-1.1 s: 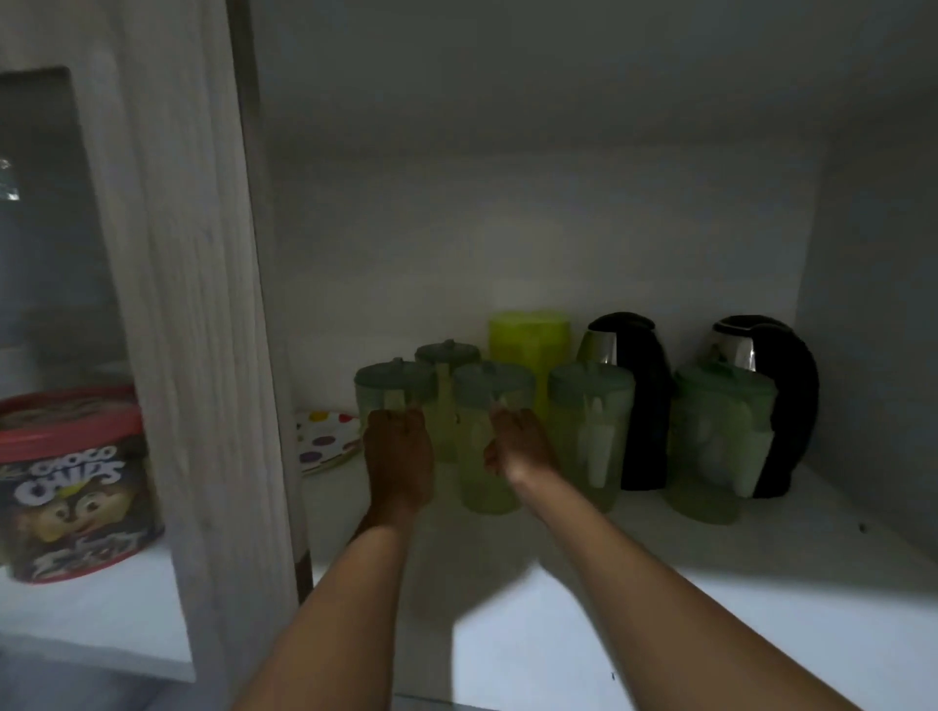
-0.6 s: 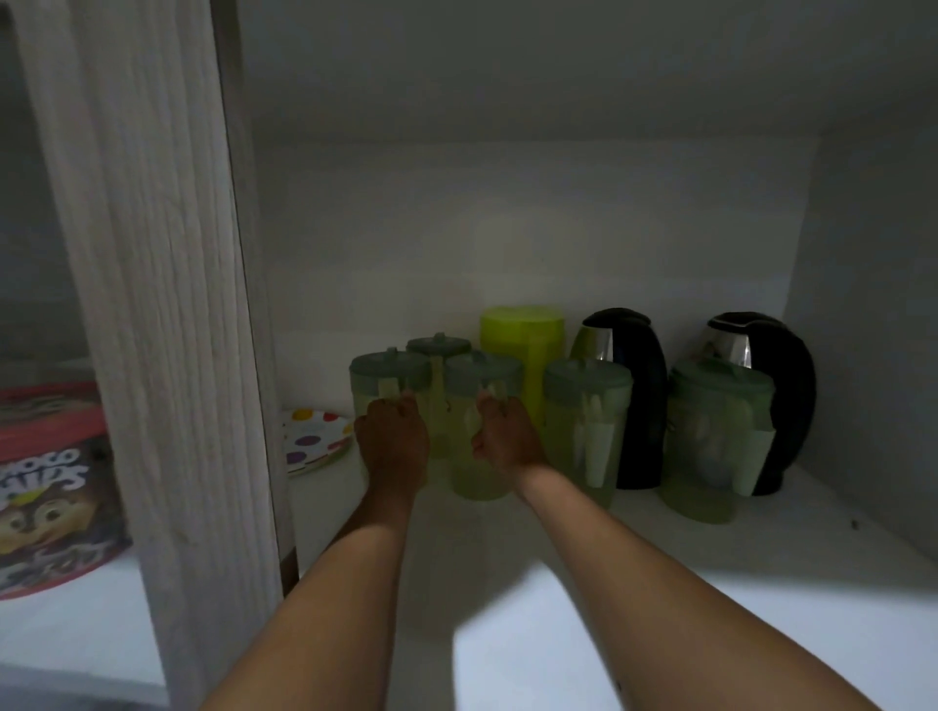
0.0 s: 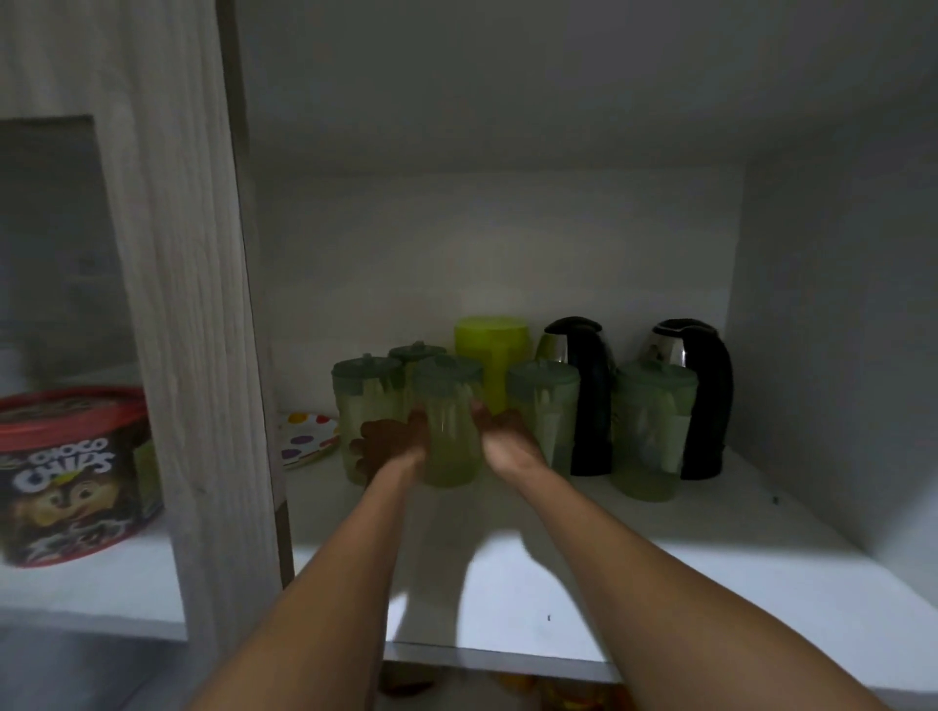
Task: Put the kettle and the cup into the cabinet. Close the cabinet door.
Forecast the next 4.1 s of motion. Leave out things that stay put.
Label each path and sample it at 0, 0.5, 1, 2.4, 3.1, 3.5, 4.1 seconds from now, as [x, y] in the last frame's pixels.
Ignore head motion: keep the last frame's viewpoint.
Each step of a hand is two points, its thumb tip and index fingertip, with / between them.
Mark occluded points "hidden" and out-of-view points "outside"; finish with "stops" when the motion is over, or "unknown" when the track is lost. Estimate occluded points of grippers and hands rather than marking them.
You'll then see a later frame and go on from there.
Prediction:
left hand: [415, 400]/[368, 430] [446, 484]/[402, 479] [526, 554]/[459, 477] unknown
right hand: [472, 395]/[489, 421] [515, 472]/[526, 470] [579, 539]/[614, 481] unknown

